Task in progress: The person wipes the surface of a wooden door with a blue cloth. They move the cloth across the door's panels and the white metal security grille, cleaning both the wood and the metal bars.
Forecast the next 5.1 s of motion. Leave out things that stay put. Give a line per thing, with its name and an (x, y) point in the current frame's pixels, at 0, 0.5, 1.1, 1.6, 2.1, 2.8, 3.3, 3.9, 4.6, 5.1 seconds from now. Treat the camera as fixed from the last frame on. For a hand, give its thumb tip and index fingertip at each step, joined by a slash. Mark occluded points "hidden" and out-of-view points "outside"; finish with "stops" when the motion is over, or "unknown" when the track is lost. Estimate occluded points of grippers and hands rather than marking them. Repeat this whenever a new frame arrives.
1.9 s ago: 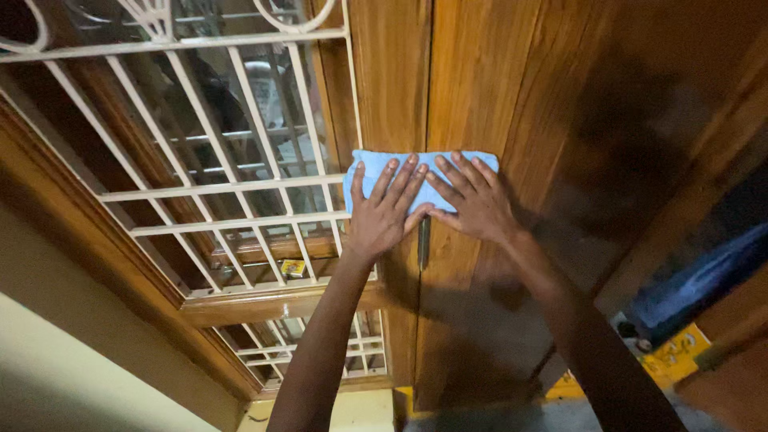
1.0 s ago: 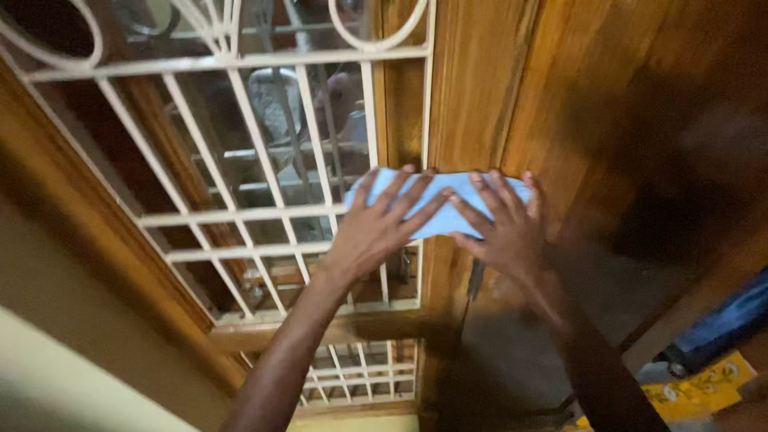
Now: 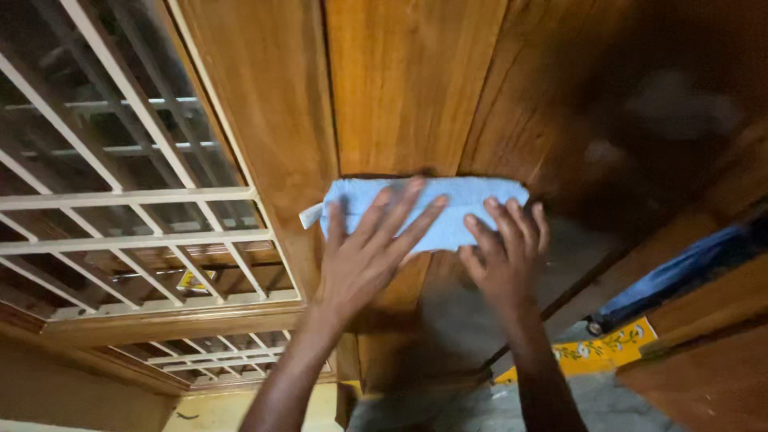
light blue cloth: (424, 214) (454, 212) (561, 180) (686, 173) (645, 175) (730, 100) outside outside outside outside
left hand: (395, 235)/(434, 202) (439, 239)/(469, 207) (528, 187)/(641, 171) (631, 195)/(676, 135) (627, 190)/(706, 145) (741, 128)/(763, 42) outside outside outside unknown
right hand: (464, 239)/(470, 220) (494, 250)/(513, 232) (502, 279)/(566, 237) outside/(762, 128) (640, 184)/(654, 160) (726, 125)/(757, 82) outside outside outside unknown

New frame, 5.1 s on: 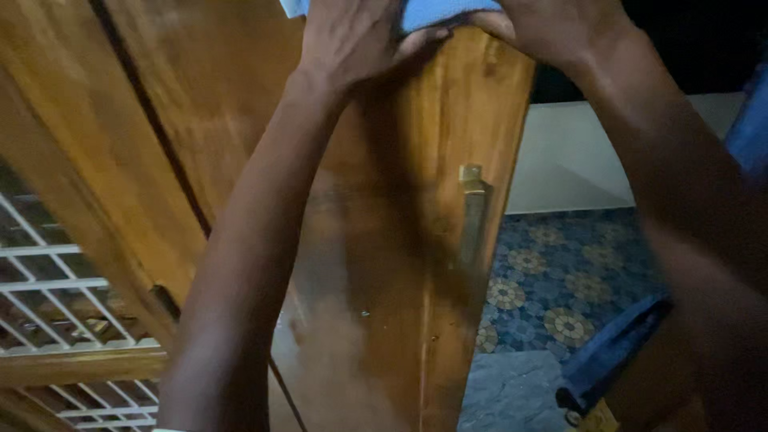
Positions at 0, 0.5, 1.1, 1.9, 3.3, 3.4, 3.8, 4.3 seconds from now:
light blue cloth: (365, 62) (431, 31) (407, 97) (345, 64) (311, 98) (312, 105) (312, 142) (328, 79)

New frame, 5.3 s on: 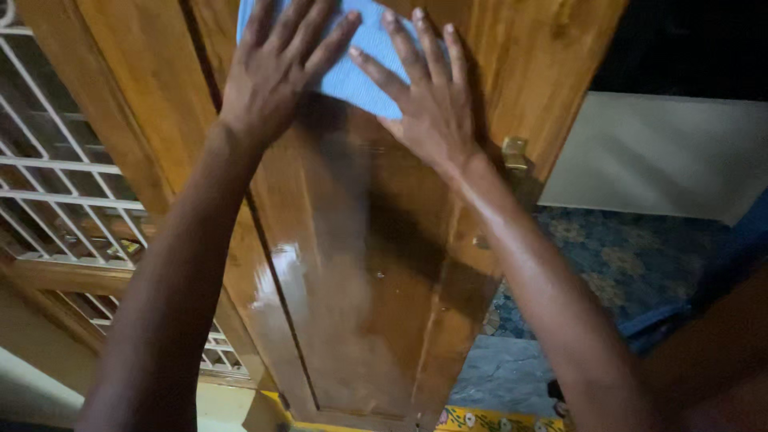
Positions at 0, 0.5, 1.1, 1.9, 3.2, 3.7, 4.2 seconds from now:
light blue cloth: (346, 50) (204, 14) (223, 152) (353, 209) (374, 248) (337, 186) (379, 222)
left hand: (307, 66)/(349, 19) (163, 30)/outside (189, 171)/(211, 133) (305, 223)/(323, 181) (334, 271)/(357, 232) (284, 197)/(320, 165) (317, 223)/(350, 202)
right hand: (374, 111)/(356, 58) (271, 48)/outside (282, 167)/(217, 154) (400, 239)/(374, 220) (429, 269)/(404, 246) (396, 222)/(376, 194) (433, 244)/(415, 218)

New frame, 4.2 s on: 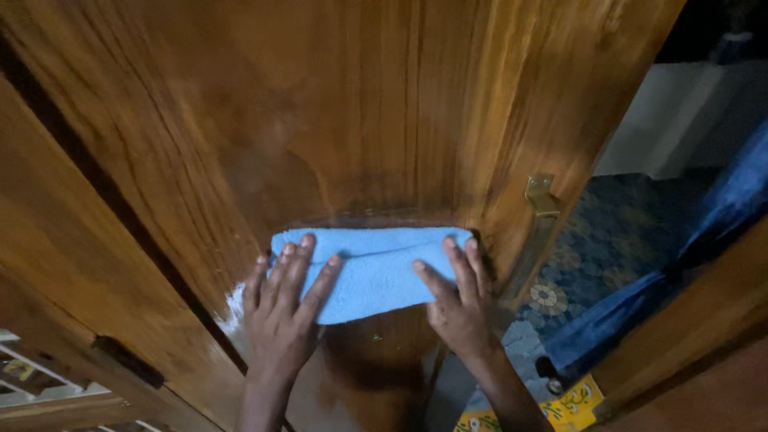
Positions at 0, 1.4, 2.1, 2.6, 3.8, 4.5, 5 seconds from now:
light blue cloth: (370, 271) (277, 273) (121, 302) (49, 291) (348, 314) (306, 311) (118, 307)
left hand: (288, 286)/(330, 258) (205, 308)/(223, 257) (54, 330)/(43, 291) outside (309, 359)/(297, 303) (255, 341)/(258, 296) (69, 364)/(41, 306)
right hand: (435, 280)/(415, 262) (319, 284)/(302, 264) (212, 296)/(140, 292) (159, 286)/(62, 281) (404, 318)/(383, 302) (355, 321)/(337, 301) (206, 310)/(158, 301)

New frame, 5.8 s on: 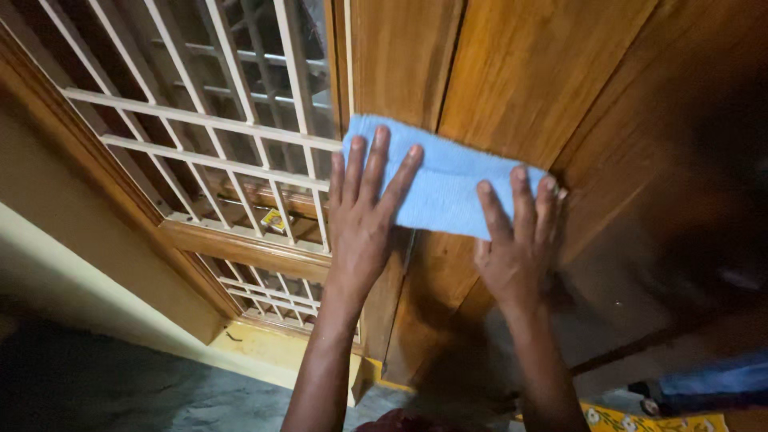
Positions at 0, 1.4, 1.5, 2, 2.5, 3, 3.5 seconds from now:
light blue cloth: (446, 182) (465, 132) (480, 116) (457, 148) (470, 92) (458, 122) (479, 39)
left hand: (376, 199)/(417, 146) (393, 154)/(428, 99) (409, 131)/(446, 67) (389, 149)/(446, 106) (413, 144)/(444, 60) (428, 160)/(467, 93) (465, 119)/outside
right hand: (487, 214)/(488, 184) (504, 175)/(509, 139) (531, 159)/(529, 109) (501, 182)/(479, 152) (483, 158)/(488, 95) (506, 147)/(461, 128) (489, 110)/(491, 41)

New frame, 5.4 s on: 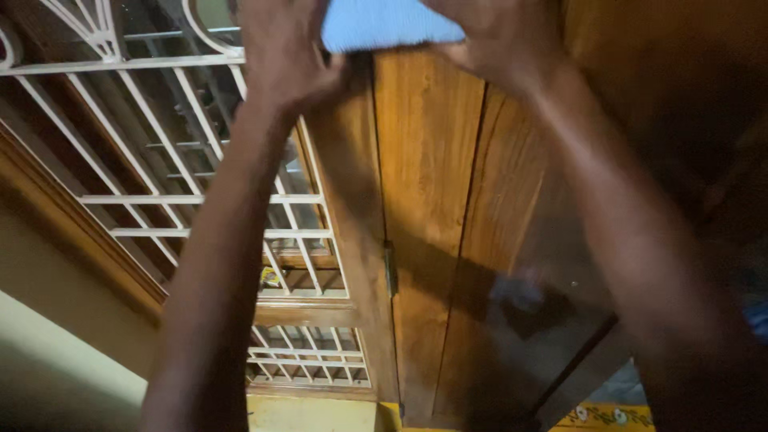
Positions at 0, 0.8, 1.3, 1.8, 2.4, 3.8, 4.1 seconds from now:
light blue cloth: (378, 18) (387, 104) (444, 48) (482, 18) (423, 50) (405, 36) (407, 54)
left hand: (338, 58)/outside (418, 159)/(391, 62) (508, 85)/outside (491, 13)/outside (435, 63)/outside (368, 66)/outside (378, 82)/(342, 8)
right hand: (436, 60)/(414, 9) (418, 142)/(405, 106) (475, 85)/(474, 43) (511, 48)/outside (454, 85)/(448, 39) (437, 72)/(442, 4) (430, 83)/(428, 30)

